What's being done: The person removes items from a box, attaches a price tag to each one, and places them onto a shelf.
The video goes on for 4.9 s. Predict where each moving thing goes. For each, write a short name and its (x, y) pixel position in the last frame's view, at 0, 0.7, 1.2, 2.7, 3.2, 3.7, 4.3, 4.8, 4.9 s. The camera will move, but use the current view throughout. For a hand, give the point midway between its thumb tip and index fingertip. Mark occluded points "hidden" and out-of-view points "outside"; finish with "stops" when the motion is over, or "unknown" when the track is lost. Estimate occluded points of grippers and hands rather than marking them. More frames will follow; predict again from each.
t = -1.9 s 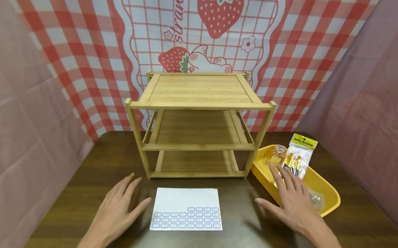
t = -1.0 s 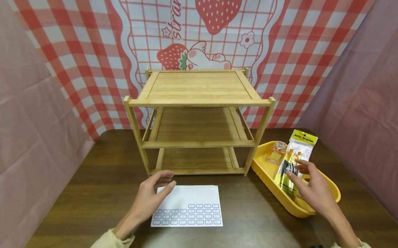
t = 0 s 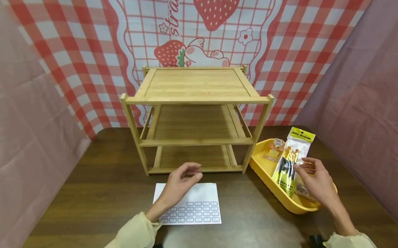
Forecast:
left hand: (204, 170) (222, 171) (233, 173) (254, 172) (262, 173) (265, 173) (267, 171) stops

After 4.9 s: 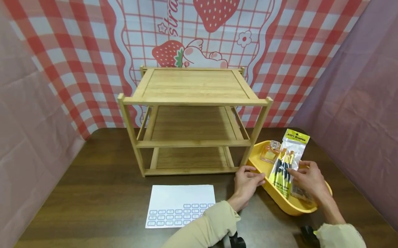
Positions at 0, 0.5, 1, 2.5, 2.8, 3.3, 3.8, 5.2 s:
packet of artist paintbrushes: (287, 163) (287, 163) (288, 163) (289, 164) (290, 162) (294, 156) (301, 152) (281, 164)
left hand: (264, 171) (264, 172) (264, 172) (264, 171) (264, 171) (264, 172) (264, 172) (247, 172)
right hand: (297, 165) (296, 165) (296, 164) (295, 163) (296, 162) (299, 157) (307, 153) (287, 168)

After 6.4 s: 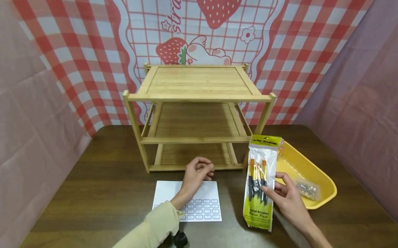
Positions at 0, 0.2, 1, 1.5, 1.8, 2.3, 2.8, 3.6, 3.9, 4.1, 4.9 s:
packet of artist paintbrushes: (261, 182) (256, 187) (246, 199) (244, 202) (242, 204) (241, 206) stops
left hand: (216, 163) (210, 163) (193, 162) (184, 163) (182, 165) (181, 167) (180, 168) (177, 168) (177, 169) (177, 170) (170, 175)
right hand: (268, 181) (263, 184) (253, 195) (251, 199) (250, 201) (249, 203) (249, 206) (251, 204) (246, 199) (241, 196) (227, 186)

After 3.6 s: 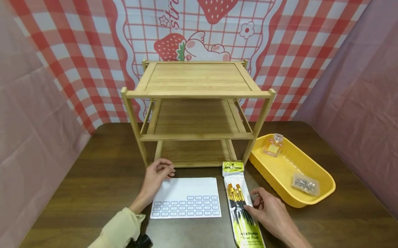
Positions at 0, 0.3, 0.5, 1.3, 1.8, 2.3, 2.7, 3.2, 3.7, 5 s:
left hand: (177, 165) (177, 166) (176, 167) (169, 172) (166, 175) stops
right hand: (250, 200) (245, 195) (241, 192) (226, 182) (220, 180) (217, 180) (215, 180) (214, 180) (215, 181) (216, 178)

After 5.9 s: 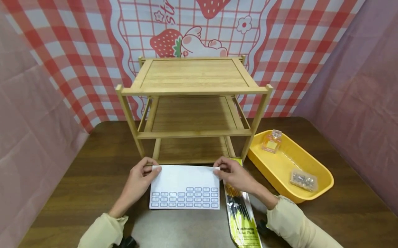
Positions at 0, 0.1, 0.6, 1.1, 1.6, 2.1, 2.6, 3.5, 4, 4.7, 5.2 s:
white sheet of price labels: (185, 187) (185, 186) (188, 181) (192, 181) stops
small blue-bordered price sticker: (190, 189) (190, 189) (191, 184) (195, 184) (193, 185) (192, 184) (194, 182) stops
left hand: (164, 167) (164, 166) (168, 163) (181, 171) (186, 176) (188, 179) (189, 177) (193, 177) stops
right hand: (218, 171) (218, 170) (221, 164) (222, 161) (221, 161) (222, 159) (216, 168) (204, 183) stops

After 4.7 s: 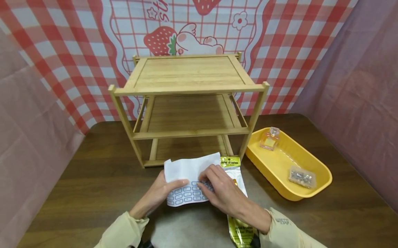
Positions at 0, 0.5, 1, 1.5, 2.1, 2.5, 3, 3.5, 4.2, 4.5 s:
white sheet of price labels: (193, 181) (192, 181) (192, 182) (191, 183) (192, 183) (192, 183) (190, 184) (190, 187) (187, 189) (187, 193)
small blue-bordered price sticker: (195, 183) (194, 184) (194, 185) (194, 185) (194, 186) (194, 186) (195, 183) (201, 181) (207, 179) (210, 180)
left hand: (191, 176) (190, 177) (190, 177) (190, 177) (191, 178) (190, 178) (189, 180) (184, 180) (171, 174) (167, 180)
right hand: (202, 182) (202, 183) (200, 184) (200, 185) (201, 184) (201, 185) (203, 184) (209, 182) (215, 180) (217, 179)

